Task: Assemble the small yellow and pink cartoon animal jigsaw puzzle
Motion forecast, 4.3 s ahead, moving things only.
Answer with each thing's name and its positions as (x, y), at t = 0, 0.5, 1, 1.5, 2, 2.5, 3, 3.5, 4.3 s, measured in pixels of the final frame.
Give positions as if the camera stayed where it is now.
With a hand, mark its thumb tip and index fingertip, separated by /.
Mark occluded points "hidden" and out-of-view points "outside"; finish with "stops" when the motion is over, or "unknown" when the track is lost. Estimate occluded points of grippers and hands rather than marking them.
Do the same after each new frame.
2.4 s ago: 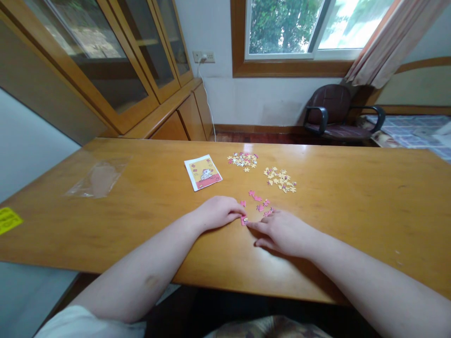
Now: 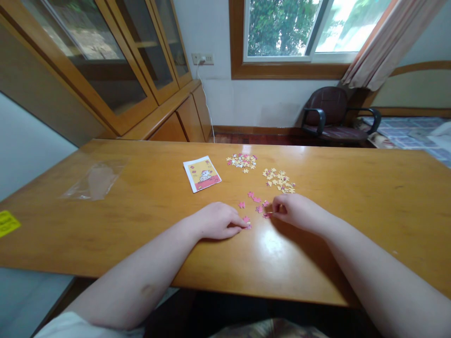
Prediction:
pink jigsaw corner section: (247, 223) (252, 226) (252, 225) (245, 226) (243, 223) (240, 220) stops
pink and yellow edge piece: (268, 214) (251, 217) (251, 217) (246, 219) (243, 216) (240, 214) stops
pink jigsaw corner piece: (259, 209) (259, 209) (259, 209) (259, 209) (259, 209) (260, 210) (265, 222) stops
left hand: (239, 229)/(249, 231) (240, 233)/(256, 231) (242, 232)/(254, 231) (242, 223)/(247, 220) (246, 228)/(245, 212) (241, 226)/(242, 212) (244, 222)/(244, 212) (262, 249)/(264, 226) (261, 247)/(265, 224)
right hand: (275, 213)/(276, 216) (256, 216)/(253, 218) (255, 217)/(252, 220) (271, 199)/(270, 201) (270, 218)/(266, 216) (265, 219)/(264, 218) (260, 211)/(255, 211) (259, 213)/(256, 212) (264, 213)/(261, 213)

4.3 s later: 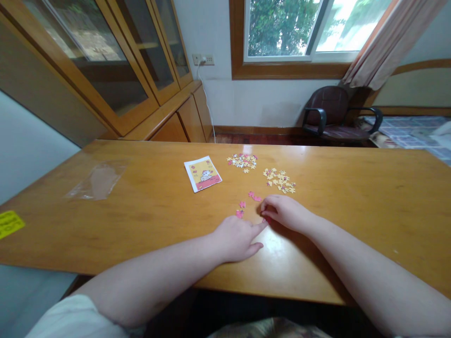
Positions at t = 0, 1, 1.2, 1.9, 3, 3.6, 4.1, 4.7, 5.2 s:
pink patterned jigsaw piece: hidden hidden hidden (265, 201) (264, 211) (264, 212) (264, 212) (264, 211) hidden
left hand: (261, 246)/(265, 224) (262, 247)/(265, 223) (262, 247)/(265, 224) (263, 248)/(264, 224) (262, 248)/(264, 224) (262, 248)/(264, 224) (263, 245)/(264, 224) (242, 205)/(243, 203) (241, 208)/(241, 206)
right hand: (264, 212)/(262, 213) (266, 214)/(263, 215) (267, 214)/(263, 215) (265, 204)/(264, 204) (266, 210)/(265, 212) (267, 210)/(265, 212) (270, 223)/(264, 219) (269, 215)/(265, 216) (253, 218)/(248, 205)

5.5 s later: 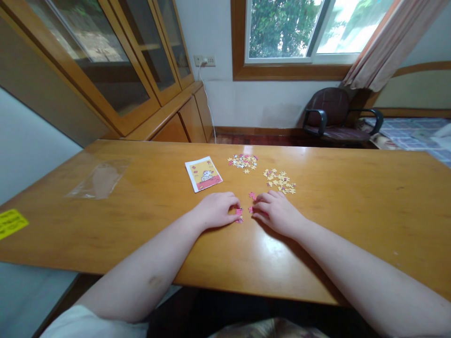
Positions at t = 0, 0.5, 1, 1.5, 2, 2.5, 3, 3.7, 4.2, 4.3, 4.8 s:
pink jigsaw edge piece: (251, 209) (251, 216) (246, 219) stops
pink jigsaw edge piece: (257, 199) (257, 199) (257, 199) (257, 199) (257, 199) (256, 205) (252, 217) stops
right hand: (253, 216)/(252, 210) (253, 217)/(253, 217) (249, 221)/(250, 220) (251, 224)/(247, 224) (264, 199)/(260, 199) (257, 206)/(258, 207) (256, 216)/(257, 219) (259, 218)/(256, 217) (268, 227)/(262, 223) (269, 226)/(262, 222) (266, 222)/(264, 220)

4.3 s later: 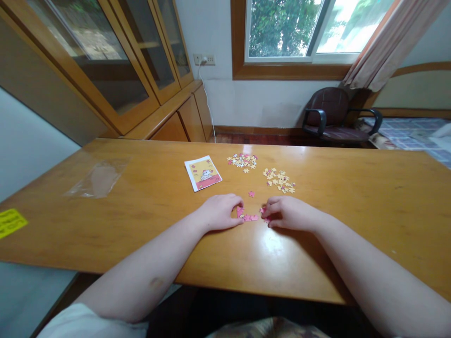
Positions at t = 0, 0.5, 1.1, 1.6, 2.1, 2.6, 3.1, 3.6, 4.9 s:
pink jigsaw edge piece: (252, 193) (252, 193) (252, 195) (254, 204) (253, 207) (258, 215) stops
left hand: (243, 220)/(241, 210) (243, 221)/(242, 210) (240, 218)/(240, 208) (239, 218)/(239, 209) (239, 218)/(239, 209) (240, 218)/(239, 209) (240, 218)/(239, 209) (239, 218)/(239, 209) (242, 225)/(248, 221)
right hand: (269, 225)/(262, 221) (266, 222)/(264, 219) (258, 210)/(251, 196) (255, 207)/(253, 207) (259, 211)/(254, 210) (260, 217)/(262, 217) (261, 217)/(261, 217) (259, 219)/(260, 218) (269, 217)/(264, 214)

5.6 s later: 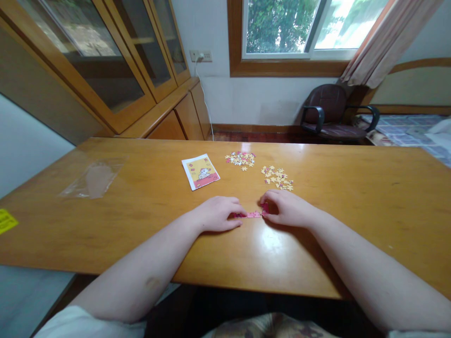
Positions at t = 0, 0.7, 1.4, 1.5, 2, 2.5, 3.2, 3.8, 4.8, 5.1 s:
pink jigsaw corner section: hidden hidden hidden hidden (237, 214) (237, 212) (248, 216) stops
pink and yellow edge piece: hidden hidden hidden hidden (236, 207) (236, 205) (248, 209) stops
pink jigsaw corner piece: (265, 213) (261, 214) (260, 215) (260, 214) (261, 215) (262, 212) (272, 217) (279, 220) stops
pink patterned jigsaw piece: hidden hidden (260, 205) (260, 205) (261, 205) (261, 205) (272, 210) (277, 210) stops
pink jigsaw edge piece: hidden hidden hidden hidden (243, 216) (243, 214) (255, 218) stops
pink jigsaw edge piece: (250, 215) (251, 215) (250, 215) (250, 215) (250, 215) (250, 214) (261, 218) (264, 220) stops
pink jigsaw edge piece: (256, 215) (256, 214) (255, 215) (255, 214) (255, 215) (256, 213) (267, 218) (271, 220) stops
left hand: (241, 223)/(246, 218) (242, 225)/(249, 218) (242, 223)/(248, 218) (242, 222)/(248, 218) (237, 214)/(234, 207) (237, 215)/(236, 203) (249, 219)/(248, 208) (245, 200)/(242, 194) (250, 187)/(253, 187) (250, 191)/(258, 186)
right hand: (267, 214)/(262, 207) (265, 215)/(261, 210) (266, 216)/(261, 217) (265, 216)/(262, 218) (266, 212)/(263, 213) (264, 210)/(263, 205) (276, 214)/(275, 210) (280, 180)/(278, 181) (265, 195)/(261, 187) (269, 188)/(265, 186)

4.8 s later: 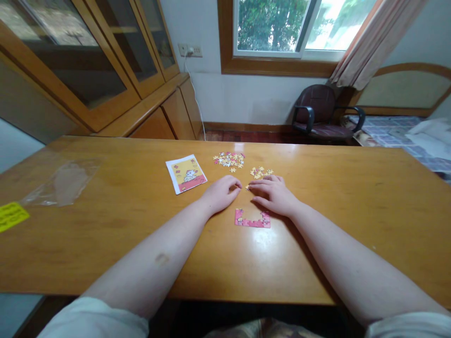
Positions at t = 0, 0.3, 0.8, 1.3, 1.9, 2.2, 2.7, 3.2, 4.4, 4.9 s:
yellow jigsaw piece: (247, 187) (248, 188) (237, 183) (238, 186) (241, 190) (239, 188) stops
right hand: (254, 198)/(250, 189) (257, 191)/(254, 188) (258, 190)/(255, 189) (254, 195)/(252, 188) (271, 176)/(268, 177) (288, 171)/(281, 171) (271, 179)/(267, 177) (273, 179)/(272, 177) (258, 202)/(257, 198) (247, 230)/(242, 224)

